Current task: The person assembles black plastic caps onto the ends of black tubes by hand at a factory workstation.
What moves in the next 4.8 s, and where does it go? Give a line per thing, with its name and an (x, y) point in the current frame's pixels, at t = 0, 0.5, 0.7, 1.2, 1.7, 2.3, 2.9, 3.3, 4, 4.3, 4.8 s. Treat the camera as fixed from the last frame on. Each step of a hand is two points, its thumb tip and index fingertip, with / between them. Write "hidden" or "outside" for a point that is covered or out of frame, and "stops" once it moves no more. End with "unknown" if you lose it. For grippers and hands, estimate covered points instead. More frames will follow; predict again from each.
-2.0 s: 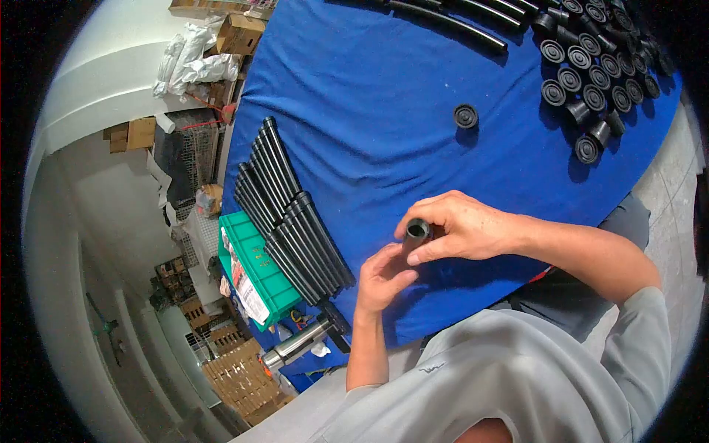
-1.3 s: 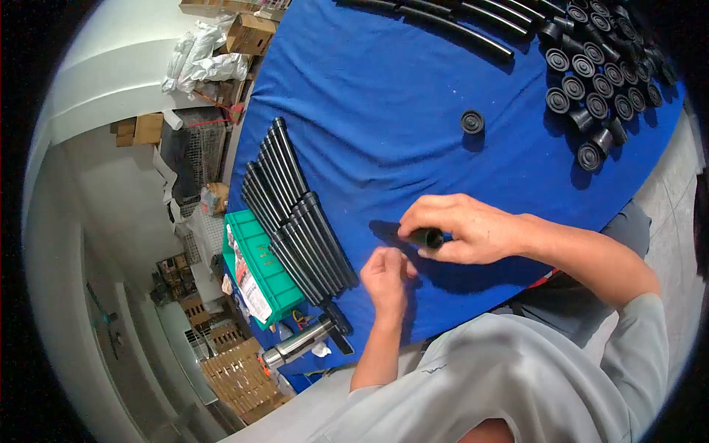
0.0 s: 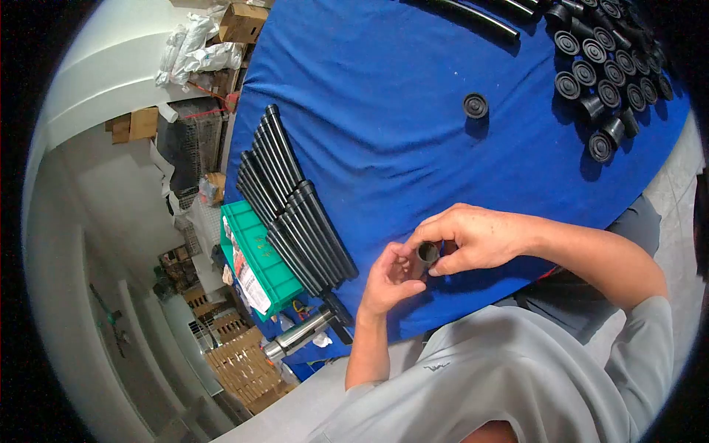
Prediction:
black plastic tube: (422, 260) (426, 260) (411, 223) (388, 151) (365, 131) (370, 135) (372, 137) (372, 131) (383, 135) (381, 137) (382, 131)
black plastic cap: (475, 106) (475, 106) (475, 106) (465, 108) (454, 110) (446, 118) (446, 122) (447, 121) (453, 121) (454, 123) (445, 126)
left hand: (421, 287)/(414, 251) (414, 282)/(414, 257) (394, 240)/(386, 228) (397, 152)/(398, 134) (392, 125)/(374, 111) (393, 129)/(375, 117) (398, 127)/(384, 122) (380, 125)/(377, 113) (388, 131)/(385, 121) (387, 130)/(385, 126) (375, 126)/(374, 116)
right hand: (435, 272)/(405, 255) (435, 276)/(418, 260) (431, 229)/(428, 209) (431, 156)/(433, 115) (458, 124)/(450, 97) (438, 137)/(437, 109) (440, 139)/(436, 112) (437, 138)/(434, 107) (431, 138)/(432, 115) (433, 141)/(434, 119) (438, 141)/(425, 114)

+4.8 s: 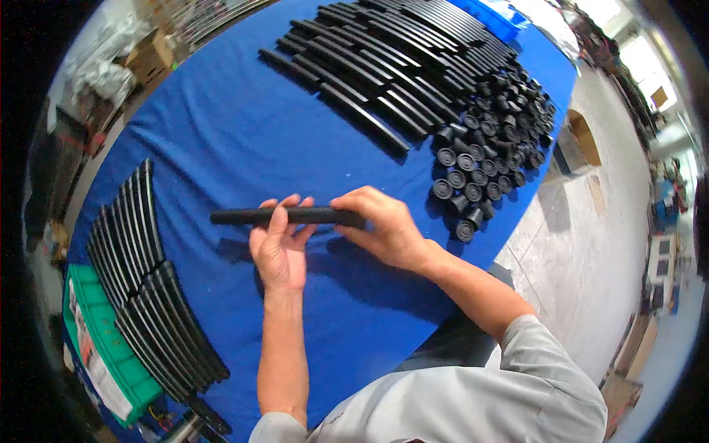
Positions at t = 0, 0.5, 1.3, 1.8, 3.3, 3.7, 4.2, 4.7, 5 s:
black plastic tube: (286, 216) (297, 218) (298, 219) (294, 218) (303, 218) stops
left hand: (278, 210)/(274, 201) (286, 215)/(280, 204) (288, 213)/(286, 206) (287, 213)/(285, 207) (288, 213)/(289, 203) (288, 210)/(290, 201) (289, 212)/(290, 203) stops

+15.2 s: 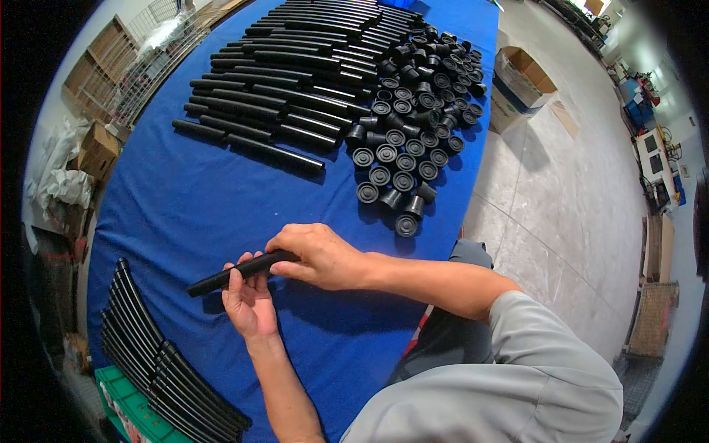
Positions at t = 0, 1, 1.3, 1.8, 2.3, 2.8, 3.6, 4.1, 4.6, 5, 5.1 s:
black plastic tube: (243, 270) (240, 274) (245, 271) (249, 263) (249, 256) (252, 255) (250, 257) (252, 254) (251, 254) (250, 258) (247, 261)
black plastic cap: hidden hidden hidden (307, 240) (308, 229) (309, 228) (309, 231) (313, 225) (308, 230) stops
right hand: (277, 271)/(271, 251) (280, 278)/(269, 257) (277, 280)/(253, 259) (280, 276)/(259, 255) (277, 277)/(268, 260) (280, 270)/(270, 250) (280, 275)/(266, 257) (280, 276)/(274, 257) (274, 269)/(261, 252) (277, 272)/(270, 252) (273, 276)/(267, 256)

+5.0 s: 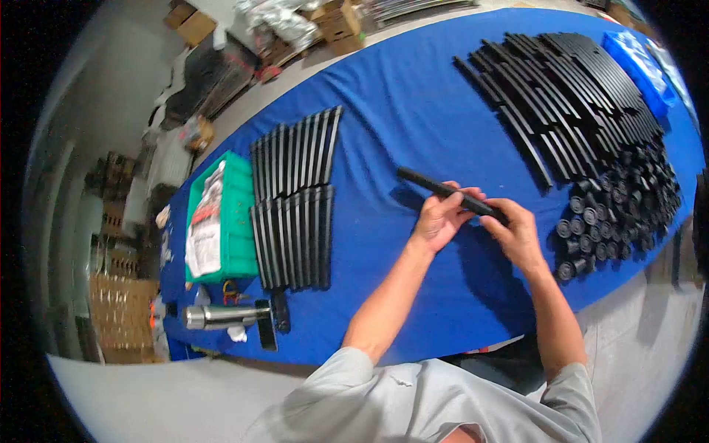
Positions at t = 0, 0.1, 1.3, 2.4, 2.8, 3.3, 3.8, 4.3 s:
black plastic tube: (453, 195) (451, 195) (419, 250) (277, 234) (282, 232) stops
black plastic cap: (501, 217) (500, 216) (480, 246) (275, 201) (282, 198) stops
left hand: (457, 196)/(458, 185) (452, 197)/(453, 186) (427, 264)/(430, 244) (282, 231)/(270, 230) (285, 234)/(271, 230) (284, 236)/(272, 227) (308, 210)/(290, 197) (525, 169)/(533, 139)
right hand: (484, 220)/(488, 205) (481, 220)/(485, 205) (463, 258)/(460, 242) (459, 254)/(463, 222) (459, 254)/(462, 223) (459, 259)/(461, 225) (459, 273)/(461, 254) (510, 225)/(509, 223)

